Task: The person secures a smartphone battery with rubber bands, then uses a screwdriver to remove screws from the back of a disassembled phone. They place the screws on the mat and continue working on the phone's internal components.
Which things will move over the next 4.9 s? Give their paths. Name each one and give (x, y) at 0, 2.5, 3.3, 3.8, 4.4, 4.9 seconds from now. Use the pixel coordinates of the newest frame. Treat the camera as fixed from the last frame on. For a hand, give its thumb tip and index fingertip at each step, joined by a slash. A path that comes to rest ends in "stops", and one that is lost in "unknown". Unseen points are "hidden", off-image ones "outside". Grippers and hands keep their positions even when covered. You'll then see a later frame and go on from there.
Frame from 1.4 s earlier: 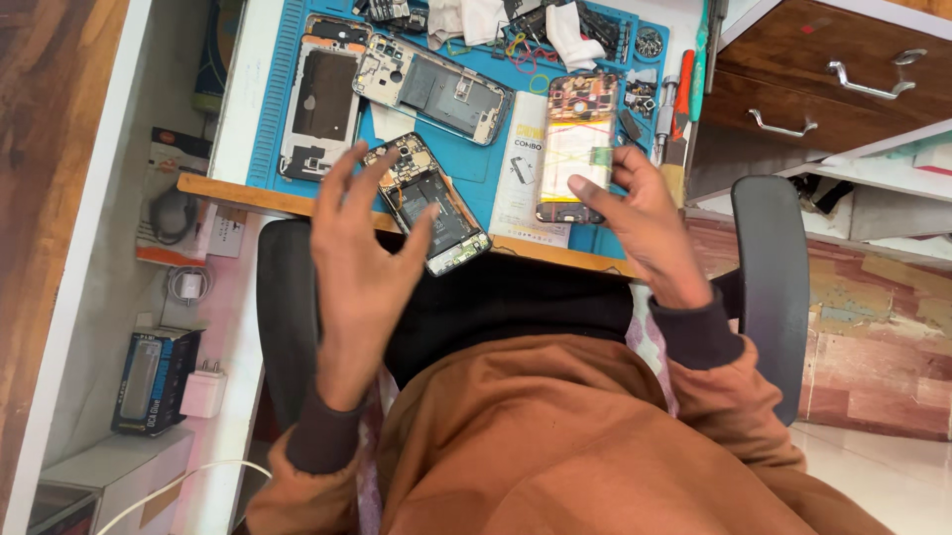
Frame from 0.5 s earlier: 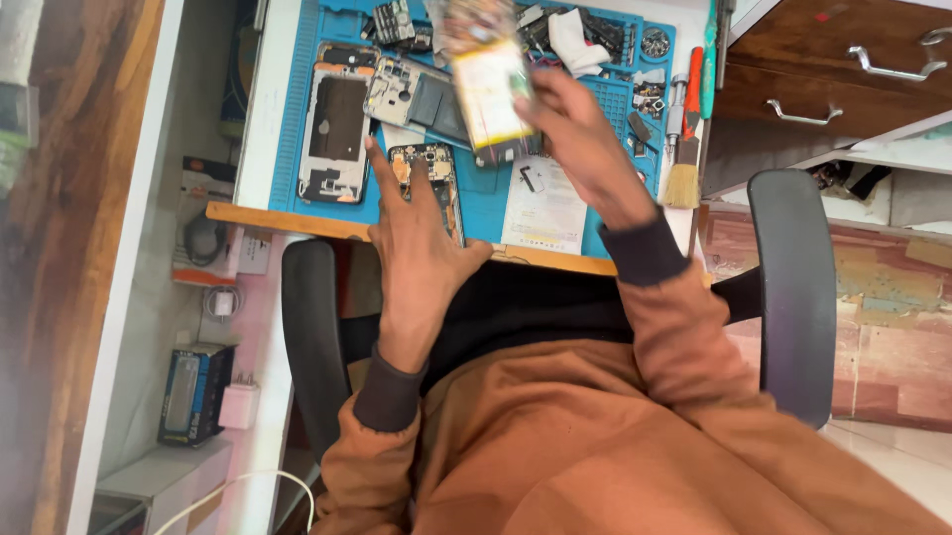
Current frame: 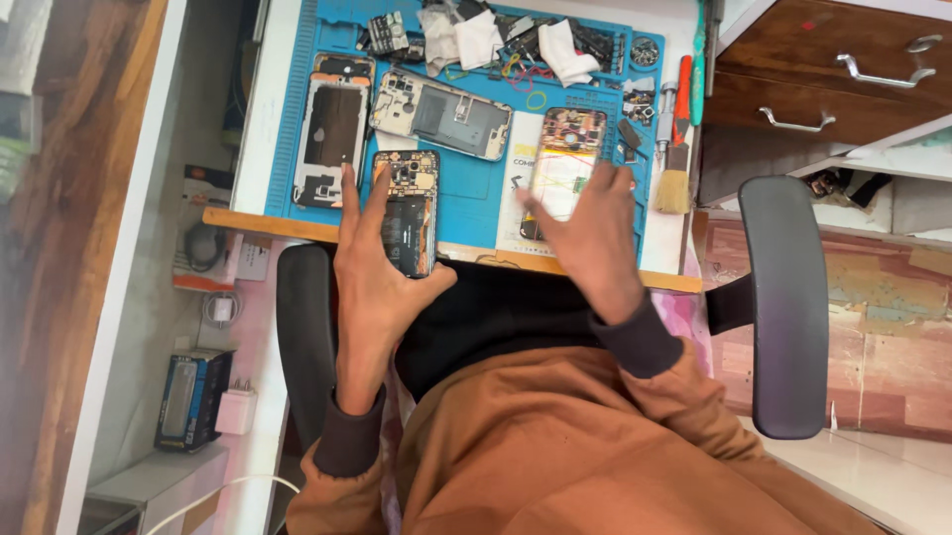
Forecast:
phone with yellow-edged silver battery and rubber bands: (564, 171) (409, 80) stops
open black phone with black battery: (405, 213) (519, 138) (541, 154) (520, 184) stops
dark phone back cover with camera cutout: hidden hidden outside (580, 34) (451, 154) (438, 187)
small black camera cover plate: hidden hidden hidden outside (442, 107) (436, 140)
left hand: (445, 266)/(383, 164) (560, 230)/(559, 154) (573, 217)/(554, 147) (518, 58)/(530, 35) (428, 184)/(418, 148) (411, 210)/(404, 176)
right hand: (519, 194)/(595, 167) outside (620, 13)/outside (607, 113)/(605, 92) (506, 229)/(485, 215) (490, 267)/(466, 255)

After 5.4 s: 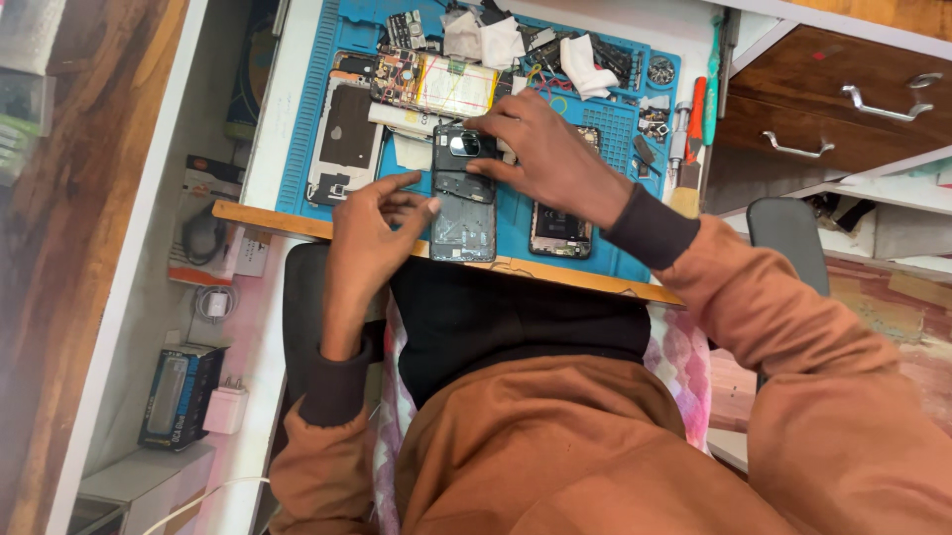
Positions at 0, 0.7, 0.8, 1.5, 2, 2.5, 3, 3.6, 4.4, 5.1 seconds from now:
open black phone with black battery: (562, 215) (562, 215) (562, 215) (562, 215) (594, 183) (595, 183) (614, 188) (618, 194) (635, 197) (645, 198)
small black camera cover plate: (464, 147) (474, 128) (484, 113) (577, 136) (574, 136) (573, 139) (586, 142) (599, 149) (606, 158) (606, 161)
left hand: (435, 204)/(415, 174) (437, 212)/(426, 176) (437, 211)/(425, 175) (568, 210)/(558, 180) (583, 193)/(559, 147) (589, 210)/(553, 150) (595, 221)/(567, 155) (578, 140)/(577, 125) (589, 152)/(584, 129) (588, 153)/(581, 130)
right hand: (475, 174)/(476, 126) (501, 140)/(497, 118) (521, 129)/(518, 108) (610, 149)/(604, 135) (616, 169)/(593, 147) (597, 129)/(595, 110) (606, 135)/(601, 122) (638, 136)/(613, 129) (626, 144)/(622, 148) (624, 148)/(621, 151)

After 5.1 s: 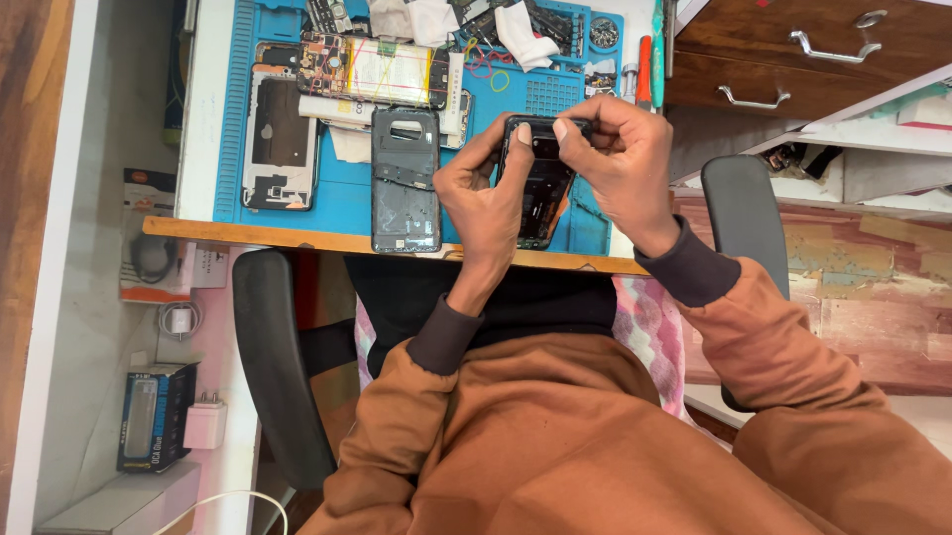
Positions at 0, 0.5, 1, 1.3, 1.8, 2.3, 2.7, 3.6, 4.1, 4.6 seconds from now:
small black camera cover plate: (544, 141) (548, 138) (546, 145) (547, 141) (547, 130) (538, 122) (535, 121) (538, 130) (542, 128) (529, 127)
left hand: (524, 135)/(517, 111) (534, 132)/(524, 110) (553, 142)/(544, 123) (546, 139)/(540, 118) (517, 130)/(517, 108) (507, 130)/(507, 106) (510, 131)/(502, 105) (562, 181)/(504, 114) (559, 231)/(568, 175) (558, 240)/(561, 168)
right hand: (559, 126)/(558, 129) (565, 129)/(561, 131) (565, 137)/(567, 148) (565, 135)/(559, 137) (589, 116)/(559, 105) (569, 140)/(549, 103) (560, 145)/(546, 108) (632, 109)/(644, 44) (638, 132)/(656, 57) (630, 136)/(640, 53)

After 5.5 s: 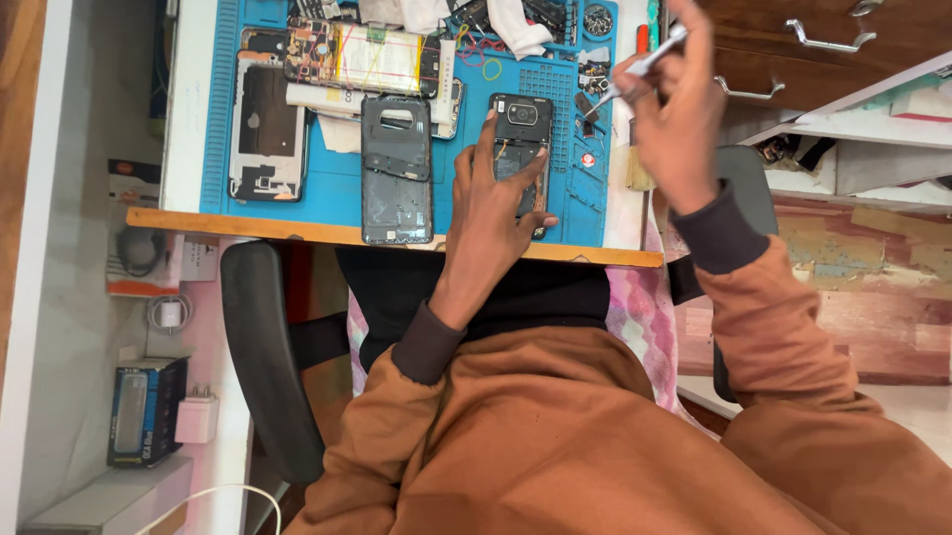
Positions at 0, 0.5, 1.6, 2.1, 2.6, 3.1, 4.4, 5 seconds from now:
silver precision screwdriver: (637, 70) (585, 90) (558, 109) (555, 110) (556, 112) (544, 115) (536, 116) (554, 46)
right hand: (624, 71)/(673, 5) (572, 99)/(597, 32) (582, 118)/(545, 61) (562, 116)/(547, 61) (573, 118)/(545, 60) (553, 119)/(537, 66) (556, 109)/(535, 55) (549, 64)/outside

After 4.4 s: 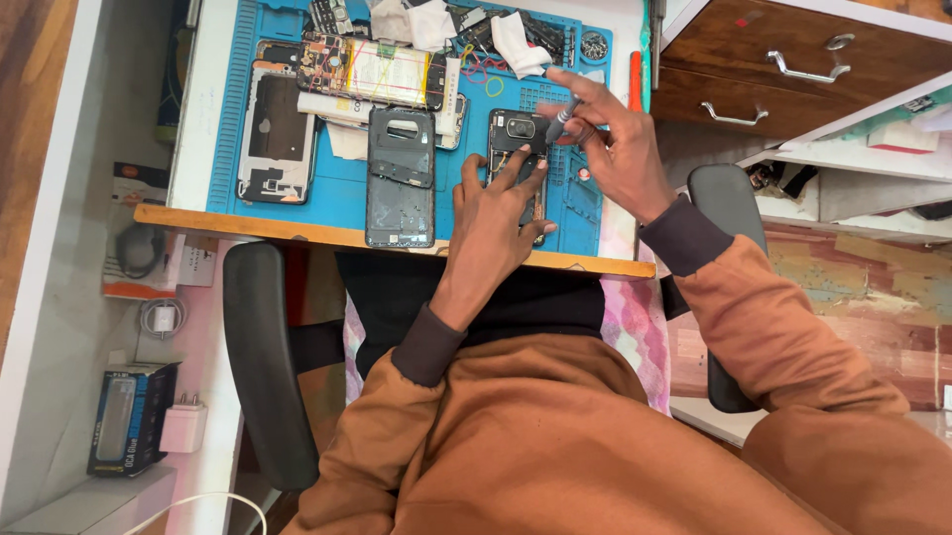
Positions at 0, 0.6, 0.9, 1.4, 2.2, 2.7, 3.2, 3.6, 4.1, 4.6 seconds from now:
silver precision screwdriver: (562, 119) (577, 58) (533, 58) (517, 68) (510, 71) (508, 74) (513, 74) (506, 80) (427, 151) (415, 162)
left hand: (550, 229)/(544, 163) (552, 229)/(543, 162) (551, 230)/(541, 164) (550, 229)/(540, 164) (551, 231)/(542, 163) (555, 233)/(545, 164) (555, 232)/(545, 165) (553, 231)/(542, 173) (539, 200)/(545, 160) (542, 204)/(551, 158)
right hand: (570, 118)/(554, 65) (562, 76)/outside (533, 75)/(552, 0) (524, 81)/(514, 17) (506, 87)/(492, 34) (520, 83)/(486, 36) (519, 82)/(494, 32) (508, 92)/(489, 35) (437, 168)/(401, 110) (414, 179)/(391, 121)

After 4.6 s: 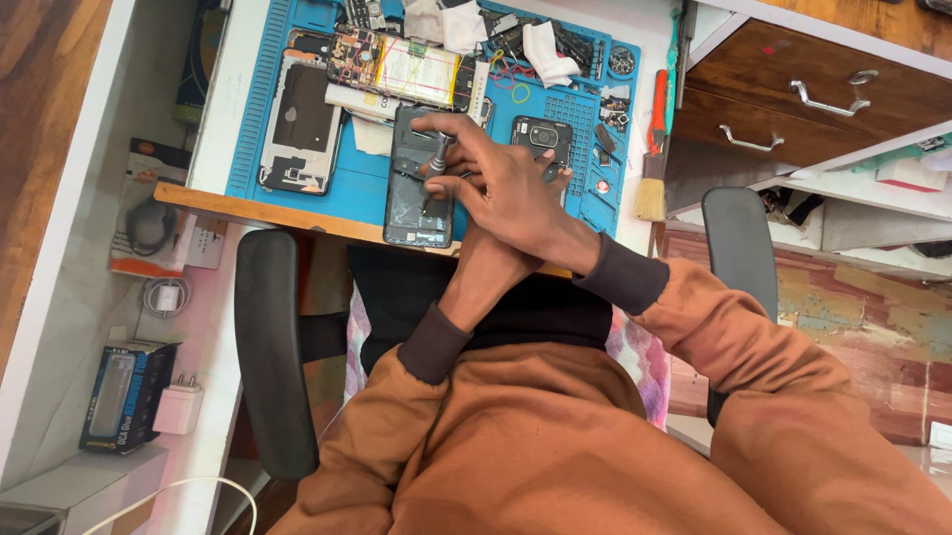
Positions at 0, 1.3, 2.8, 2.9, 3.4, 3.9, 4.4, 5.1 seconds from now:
silver precision screwdriver: (439, 160) (610, 144) (614, 138) (615, 139) (615, 137) (613, 138) (582, 108) (563, 110)
left hand: (557, 213)/(571, 169) (565, 200)/(560, 163) (553, 192)/(551, 177) (553, 191)/(551, 176) (548, 190)/(550, 173) (544, 190)/(548, 174) (541, 188)/(540, 178) (526, 186)/(530, 177)
right hand: (436, 177)/(420, 118) (602, 152)/(632, 86) (605, 150)/(638, 84) (606, 149)/(639, 83) (604, 148)/(639, 81) (604, 150)/(639, 82) (576, 114)/(613, 58) (556, 115)/(595, 56)

